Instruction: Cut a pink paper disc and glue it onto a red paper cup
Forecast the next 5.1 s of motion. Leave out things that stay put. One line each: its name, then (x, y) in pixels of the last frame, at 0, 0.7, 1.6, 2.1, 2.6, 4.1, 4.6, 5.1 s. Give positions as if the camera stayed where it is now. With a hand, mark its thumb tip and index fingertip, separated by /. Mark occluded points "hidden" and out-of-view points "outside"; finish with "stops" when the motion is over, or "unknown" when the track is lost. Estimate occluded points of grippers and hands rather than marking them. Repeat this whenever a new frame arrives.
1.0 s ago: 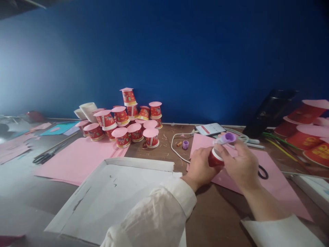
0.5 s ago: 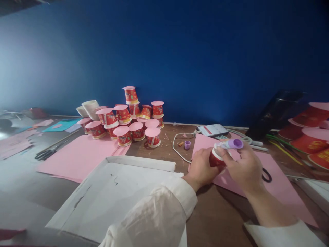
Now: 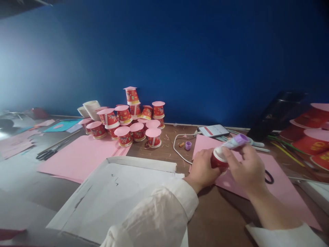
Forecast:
purple and white glue stick: (232, 143) (249, 144) (245, 144) (241, 149) (246, 149) (232, 146) (234, 147) (227, 145)
right hand: (224, 147)/(228, 143) (239, 147)/(241, 144) (235, 147)/(241, 146) (229, 155)/(234, 152) (229, 154)/(236, 152) (223, 149)/(224, 144) (224, 151)/(226, 148) (220, 151)/(221, 146)

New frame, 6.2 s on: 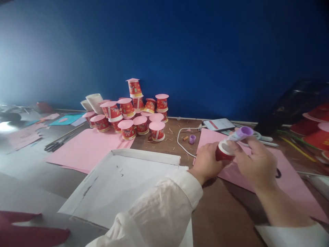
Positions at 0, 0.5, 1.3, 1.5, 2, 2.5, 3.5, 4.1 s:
purple and white glue stick: (238, 136) (243, 138) (251, 139) (253, 139) (254, 138) (247, 138) (244, 138) (238, 136)
right hand: (231, 140)/(232, 135) (237, 143)/(237, 141) unknown

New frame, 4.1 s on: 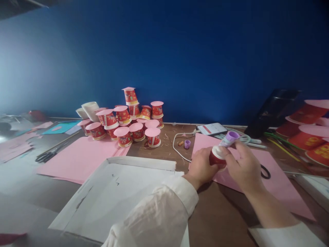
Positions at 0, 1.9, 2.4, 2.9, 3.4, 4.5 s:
purple and white glue stick: (227, 141) (240, 147) (230, 142) (230, 144) (238, 144) (251, 143)
left hand: (225, 165)/(221, 153) (224, 164)/(215, 152) (224, 163)/(214, 152) (225, 163)/(216, 151) (226, 164)/(217, 152) (226, 165)/(219, 155)
right hand: (222, 147)/(222, 143) (228, 150)/(231, 145) (224, 146)/(226, 143) (224, 150)/(225, 147) (229, 149)/(231, 146) (239, 145)/(240, 144)

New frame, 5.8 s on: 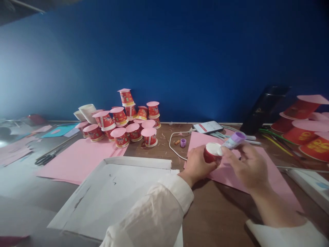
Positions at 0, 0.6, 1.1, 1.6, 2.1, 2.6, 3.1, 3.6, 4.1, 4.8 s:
purple and white glue stick: (232, 141) (237, 142) (233, 140) (229, 140) (237, 140) (237, 142) (232, 142) (242, 139) (236, 139) (228, 144)
right hand: (223, 146)/(225, 144) (227, 145)/(228, 143) (224, 144)/(227, 143) (221, 146)/(225, 145) (226, 143)/(228, 143) (227, 145)/(230, 143) (224, 147)/(227, 144) (232, 142)/(233, 141) (227, 143)/(228, 141) (221, 150)/(222, 145)

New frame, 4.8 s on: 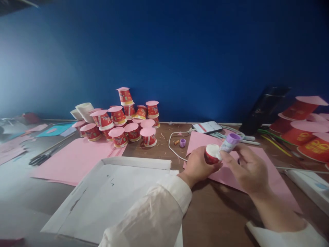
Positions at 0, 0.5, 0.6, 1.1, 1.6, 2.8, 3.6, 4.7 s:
purple and white glue stick: (229, 144) (230, 143) (231, 141) (237, 141) (222, 143) (234, 136) (221, 136) (216, 139)
right hand: (222, 150)/(223, 145) (224, 149)/(225, 145) (225, 147)/(226, 144) (228, 146)/(231, 143) (216, 149)/(219, 143) (225, 140)/(227, 137) (218, 142)/(219, 135) (215, 144)/(212, 139)

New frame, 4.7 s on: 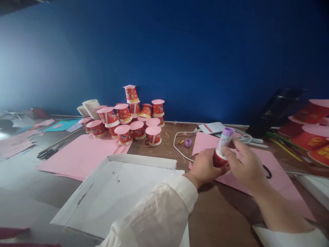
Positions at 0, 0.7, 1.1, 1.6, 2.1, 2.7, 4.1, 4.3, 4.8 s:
purple and white glue stick: (225, 141) (239, 141) (256, 140) (243, 141) (253, 140) (240, 139) (232, 141) (232, 141) (249, 139)
right hand: (224, 145)/(220, 140) (233, 147)/(232, 142) (244, 144)/(247, 140) (237, 147)/(242, 141) (242, 144)/(245, 142) (236, 144)/(235, 139) (226, 146)/(230, 141) (227, 147)/(229, 141) (251, 137)/(244, 138)

